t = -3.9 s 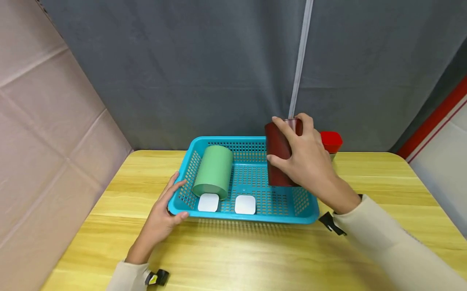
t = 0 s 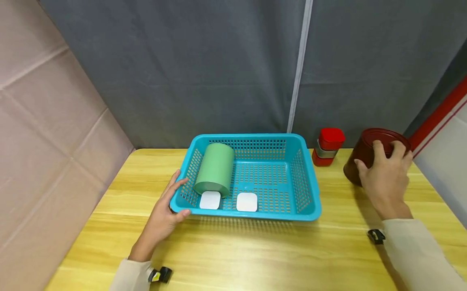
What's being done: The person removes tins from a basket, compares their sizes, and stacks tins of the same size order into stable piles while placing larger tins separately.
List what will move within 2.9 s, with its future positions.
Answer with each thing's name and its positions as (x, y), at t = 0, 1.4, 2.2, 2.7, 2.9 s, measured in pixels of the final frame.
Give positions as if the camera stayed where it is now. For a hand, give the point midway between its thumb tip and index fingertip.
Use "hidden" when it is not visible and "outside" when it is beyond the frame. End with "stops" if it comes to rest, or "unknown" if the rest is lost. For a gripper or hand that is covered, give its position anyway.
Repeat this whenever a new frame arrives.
right hand: (371, 151) (353, 141) (296, 140) (261, 145) (252, 144)

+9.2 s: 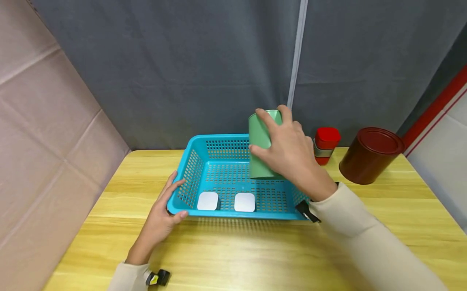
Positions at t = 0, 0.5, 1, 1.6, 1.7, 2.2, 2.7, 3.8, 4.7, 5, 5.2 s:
large green round tin: (267, 145) (305, 153) (340, 163) (366, 182) (371, 185) (391, 195) (392, 200) (405, 197) (408, 197) (411, 196) (411, 196)
right hand: (256, 126) (295, 132) (330, 142) (359, 162) (365, 165) (389, 176) (391, 182) (403, 190) stops

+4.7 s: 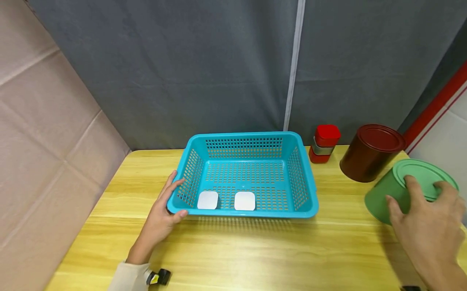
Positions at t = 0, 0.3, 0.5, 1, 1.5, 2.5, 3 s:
right hand: (405, 189) (402, 184) (404, 186) (381, 184) (333, 178) (278, 165) (258, 165)

